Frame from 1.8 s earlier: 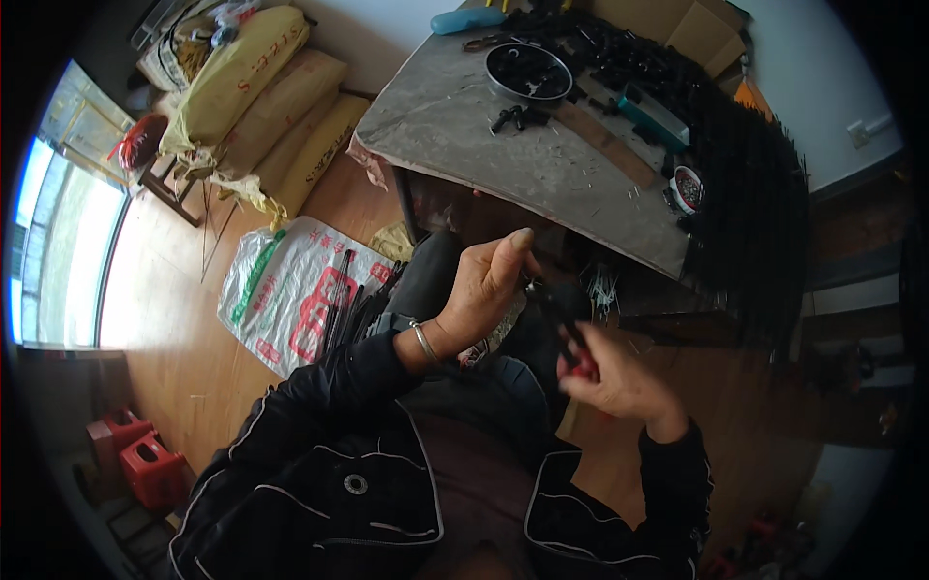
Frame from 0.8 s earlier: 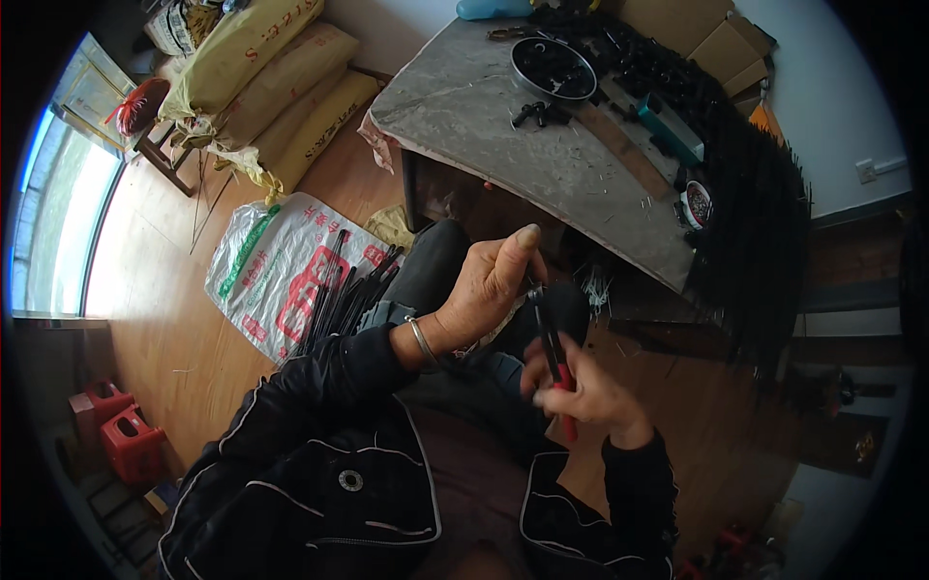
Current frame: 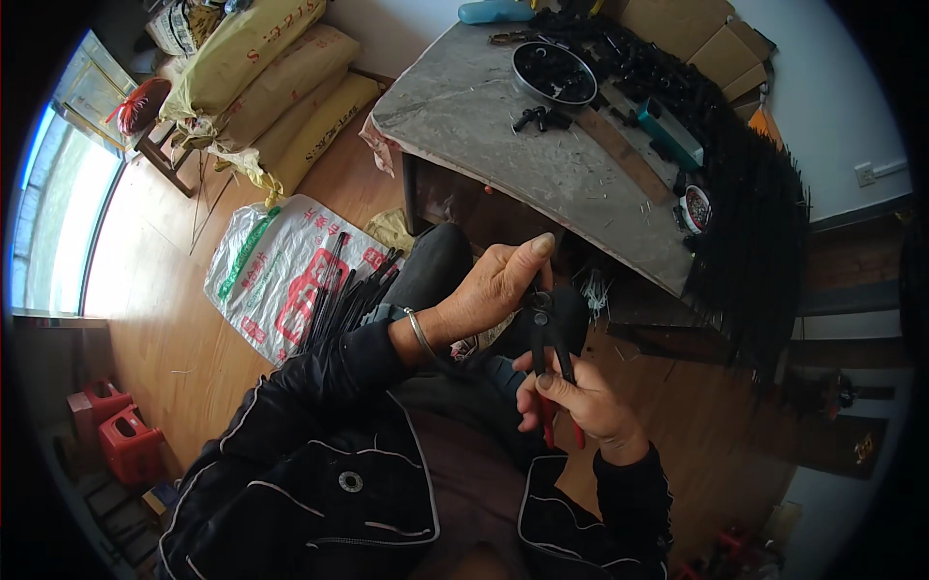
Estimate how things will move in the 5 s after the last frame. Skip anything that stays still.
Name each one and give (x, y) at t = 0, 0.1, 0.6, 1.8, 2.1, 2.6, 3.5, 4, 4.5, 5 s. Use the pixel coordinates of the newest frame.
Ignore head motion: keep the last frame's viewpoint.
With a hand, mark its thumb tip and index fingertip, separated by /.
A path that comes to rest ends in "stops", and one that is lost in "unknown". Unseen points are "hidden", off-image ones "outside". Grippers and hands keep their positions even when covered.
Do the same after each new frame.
red-handled pincers: (552, 365) (552, 365) (544, 373) (695, 197) (725, 180) (604, 266) (571, 268) (565, 272) (564, 274) (555, 275)
assembled black umbrella rib bundle with hub: (523, 297) (523, 297) (519, 299) (518, 250) (517, 277) (537, 274) (506, 281) (508, 283) (509, 283) (501, 285)
left hand: (545, 236)/(542, 297) (545, 235)/(542, 297) (543, 237)/(541, 298) (522, 195)/(536, 255) (535, 204)/(556, 260) (557, 272)/(571, 240) (517, 262)/(539, 238) (518, 259)/(540, 240) (520, 259)/(540, 242) (499, 227)/(539, 246)
right hand: (538, 372)/(519, 367) (538, 373)/(518, 371) (537, 368)/(513, 382) (694, 202)/(701, 202) (709, 191)/(712, 202) (593, 239)/(577, 256) (547, 254)/(537, 258) (541, 260)/(530, 264) (541, 259)/(531, 262) (534, 262)/(521, 260)

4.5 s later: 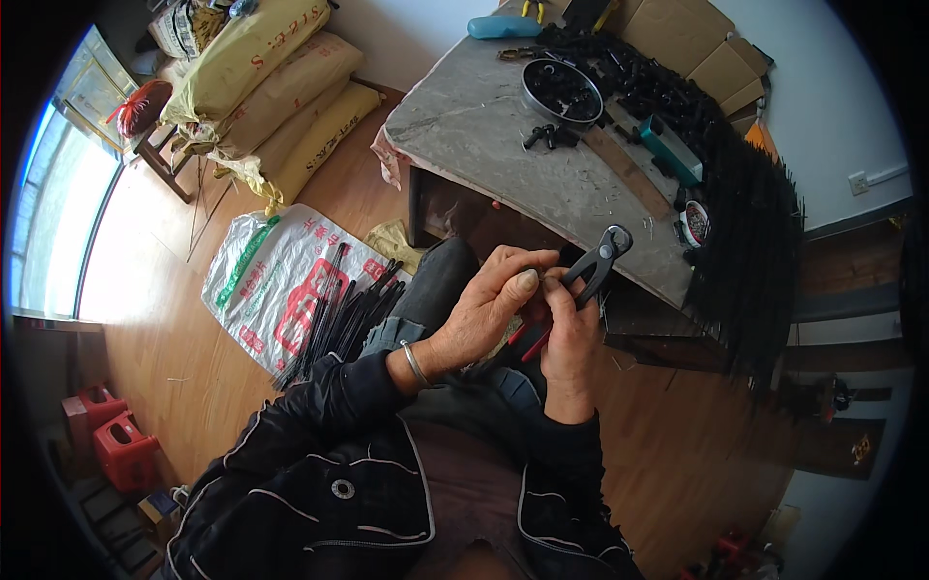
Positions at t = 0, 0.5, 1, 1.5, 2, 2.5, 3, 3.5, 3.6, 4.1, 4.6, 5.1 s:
red-handled pincers: (575, 290) (568, 291) (564, 373) (574, 380) (576, 379) (569, 379) (540, 392) (553, 384) (551, 385) (556, 394) (553, 395) (551, 413)
assembled black umbrella rib bundle with hub: (523, 299) (515, 301) (541, 307) (543, 315) (546, 315) (545, 316) (539, 329) (542, 324) (541, 321) (530, 332) (532, 333) (542, 343)
left hand: (535, 276)/(552, 259) (516, 246)/(551, 263) (548, 244)/(556, 299) (555, 253)/(555, 305) (559, 257)/(557, 306) (561, 255)/(557, 310) (553, 268)/(555, 319) (556, 268)/(554, 312) (555, 259)/(556, 317) (571, 267)/(556, 330) (574, 271)/(561, 337) (569, 291)/(557, 345)
right hand: (552, 275)/(543, 279) (547, 278)/(533, 277) (544, 375)/(532, 366) (558, 383)/(543, 363) (559, 384)/(544, 361) (552, 387)/(536, 361) (520, 380)/(521, 371) (533, 375)/(532, 359) (532, 378)/(529, 360) (539, 398)/(526, 373) (540, 397)/(522, 379) (551, 393)/(525, 398)

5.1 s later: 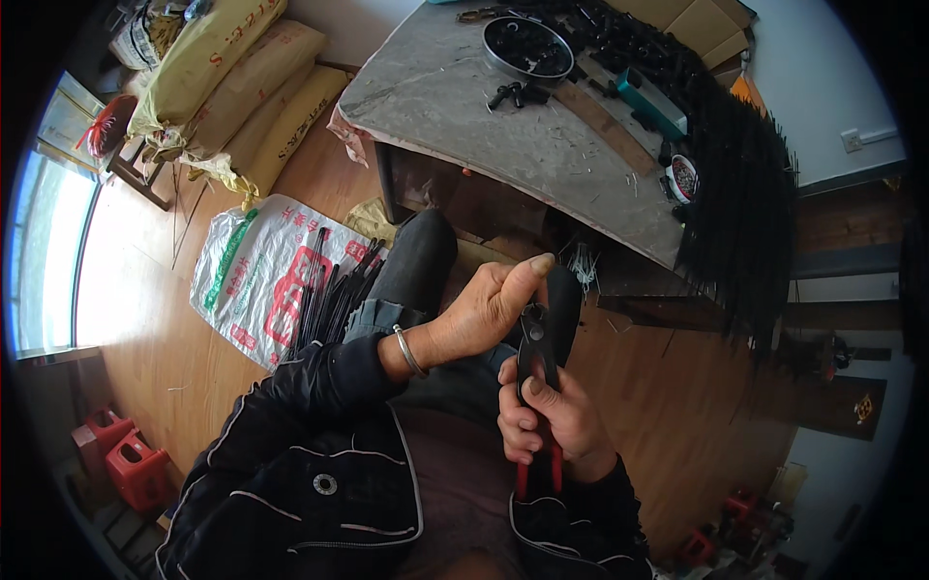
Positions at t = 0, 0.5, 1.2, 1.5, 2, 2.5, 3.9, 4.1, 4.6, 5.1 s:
red-handled pincers: (537, 391) (533, 380) (560, 381) (573, 281) (609, 175) (615, 184) stops
assembled black umbrella rib bundle with hub: (521, 316) (520, 306) (536, 311) (555, 238) (259, 253) hidden hidden hidden hidden hidden
bunch of thin black umbrella ribs: hidden hidden hidden hidden hidden hidden (737, 184) (780, 167) (773, 80) (679, 53)
left hand: (546, 258)/(538, 317) (535, 251)/(529, 302) (553, 262)/(545, 308) (543, 204)/(551, 225) (266, 139)/(270, 139) (360, 232)/(346, 213) (443, 254)/(443, 243) (446, 259)/(446, 248) (459, 286)/(461, 270) (594, 150)/(623, 193)
right hand: (533, 373)/(506, 378) (509, 361)/(503, 369) (533, 373)/(529, 368) (555, 280)/(569, 272) (600, 167)/(623, 167) (706, 161)/(720, 168) (723, 159)/(730, 170) (774, 137)/(768, 145) (767, 55)/(755, 69) (676, 58)/(668, 53)

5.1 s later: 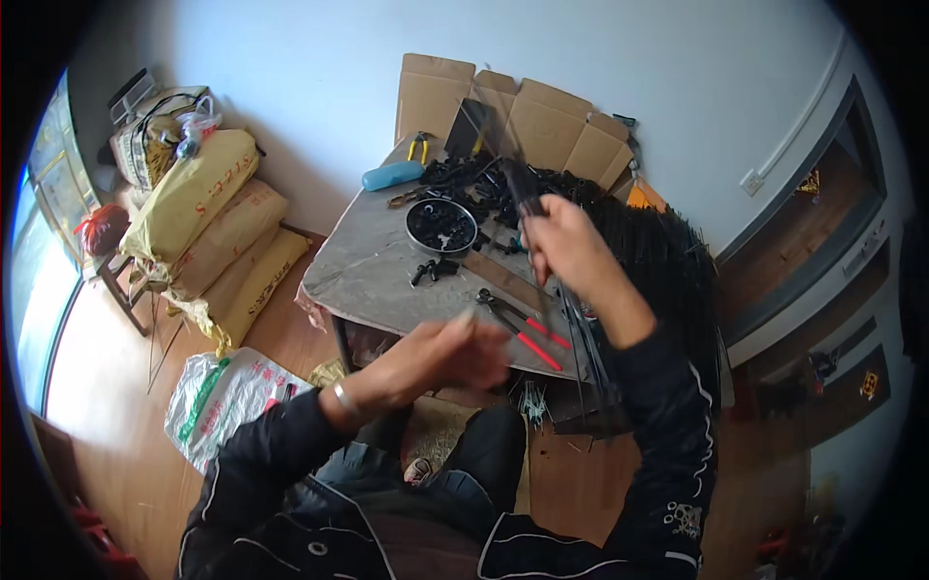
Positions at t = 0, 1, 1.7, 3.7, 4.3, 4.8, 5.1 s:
bunch of thin black umbrella ribs: (530, 217) (487, 247) (502, 243) (499, 251) (523, 259) (469, 315) (478, 334)
left hand: (466, 314)/(505, 336) (488, 246)/(495, 253) (545, 248)/(517, 210) (515, 240)/(529, 244) (543, 240)/(553, 242) (491, 341)/(516, 345) (480, 360)/(495, 360)
right hand: (527, 223)/(523, 220) (596, 382)/(580, 400) (535, 398)/(527, 397) (631, 273)/(631, 278) (568, 301)/(564, 290) (492, 292)/(487, 274) (533, 278)/(526, 238)

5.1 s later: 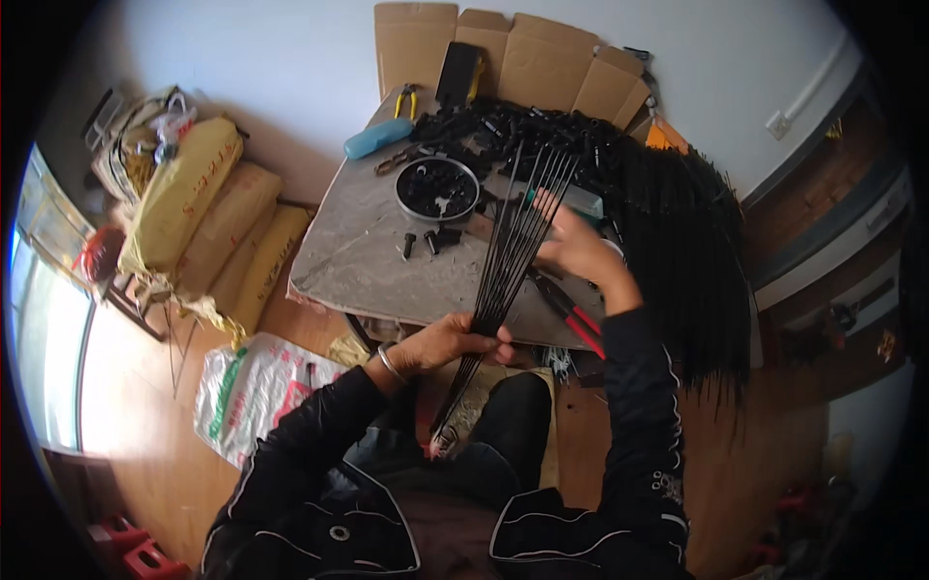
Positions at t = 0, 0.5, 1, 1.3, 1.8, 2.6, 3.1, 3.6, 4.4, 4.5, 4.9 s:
bunch of thin black umbrella ribs: (489, 312) (514, 296) (509, 297) (508, 299) (511, 300) (520, 286) (514, 275) (511, 287) (514, 289) (514, 289) (519, 296)
thin silver wire: hidden hidden hidden hidden hidden hidden (601, 157) (566, 257) (572, 259) stops
left hand: (494, 342)/(511, 339) (509, 325)/(484, 267) (518, 326)/(534, 235) (533, 267)/(543, 257) (530, 267)/(536, 262) (542, 289)/(548, 277) (544, 279)/(554, 266) (542, 265)/(556, 252) (551, 267)/(559, 257) (553, 266)/(560, 256) (562, 279)/(568, 268)
right hand: (548, 242)/(537, 195) (547, 243)/(524, 240) (504, 297)/(493, 289) (516, 290)/(519, 283) (504, 275)/(511, 276) (557, 190)/(561, 193) (577, 179)/(580, 177) (578, 270)/(579, 261) (591, 263)/(590, 255) (593, 262)/(591, 254) (583, 271)/(585, 260)

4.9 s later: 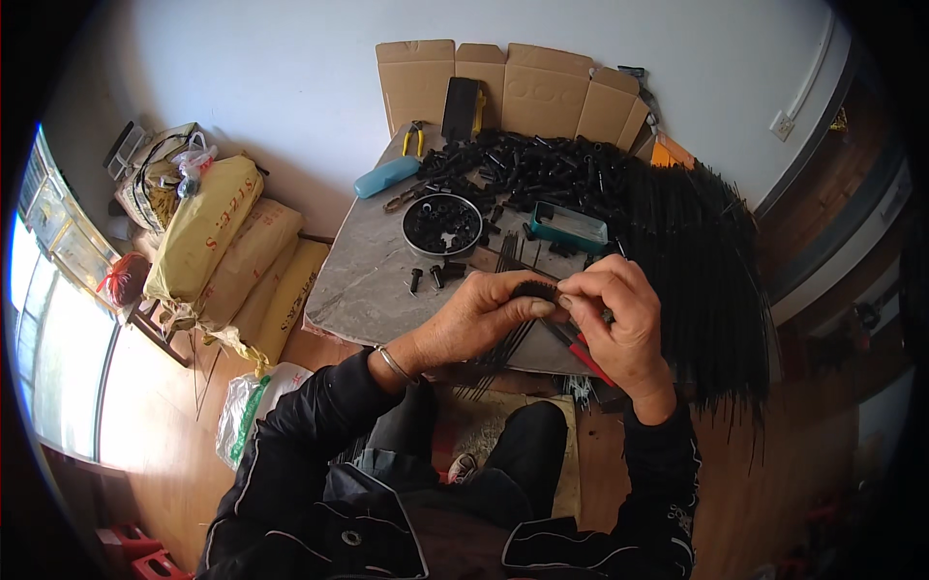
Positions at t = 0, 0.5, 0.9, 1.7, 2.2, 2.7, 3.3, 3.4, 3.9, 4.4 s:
bunch of thin black umbrella ribs: (508, 325) (510, 328) (504, 329) (507, 326) (495, 343) (506, 354) (511, 355) (506, 356) (485, 347) (473, 345)
thin silver wire: (559, 293) (552, 296) (546, 290) (540, 287) (536, 285) (575, 274) (588, 300) (582, 309) (487, 297) (468, 297)
thin silver wire: hidden hidden hidden hidden hidden hidden (579, 220) (575, 232) (530, 267) (524, 266)
left hand: (548, 307)/(557, 296) (539, 334)/(551, 294) (529, 339)/(540, 296) (506, 367)/(518, 314) (505, 372)/(516, 300) (500, 396)/(509, 319) (494, 401)/(509, 327) (495, 401)/(510, 327) (485, 405)/(502, 331) (482, 405)/(502, 329)
right hand: (572, 297)/(570, 287) (544, 307)/(563, 288) (535, 299)/(556, 286) (511, 263)/(521, 264) (524, 257)/(532, 257) (574, 217)/(579, 221) (589, 226)/(595, 224) (583, 235)/(585, 232) (550, 272)/(545, 267) (546, 277)/(538, 269)

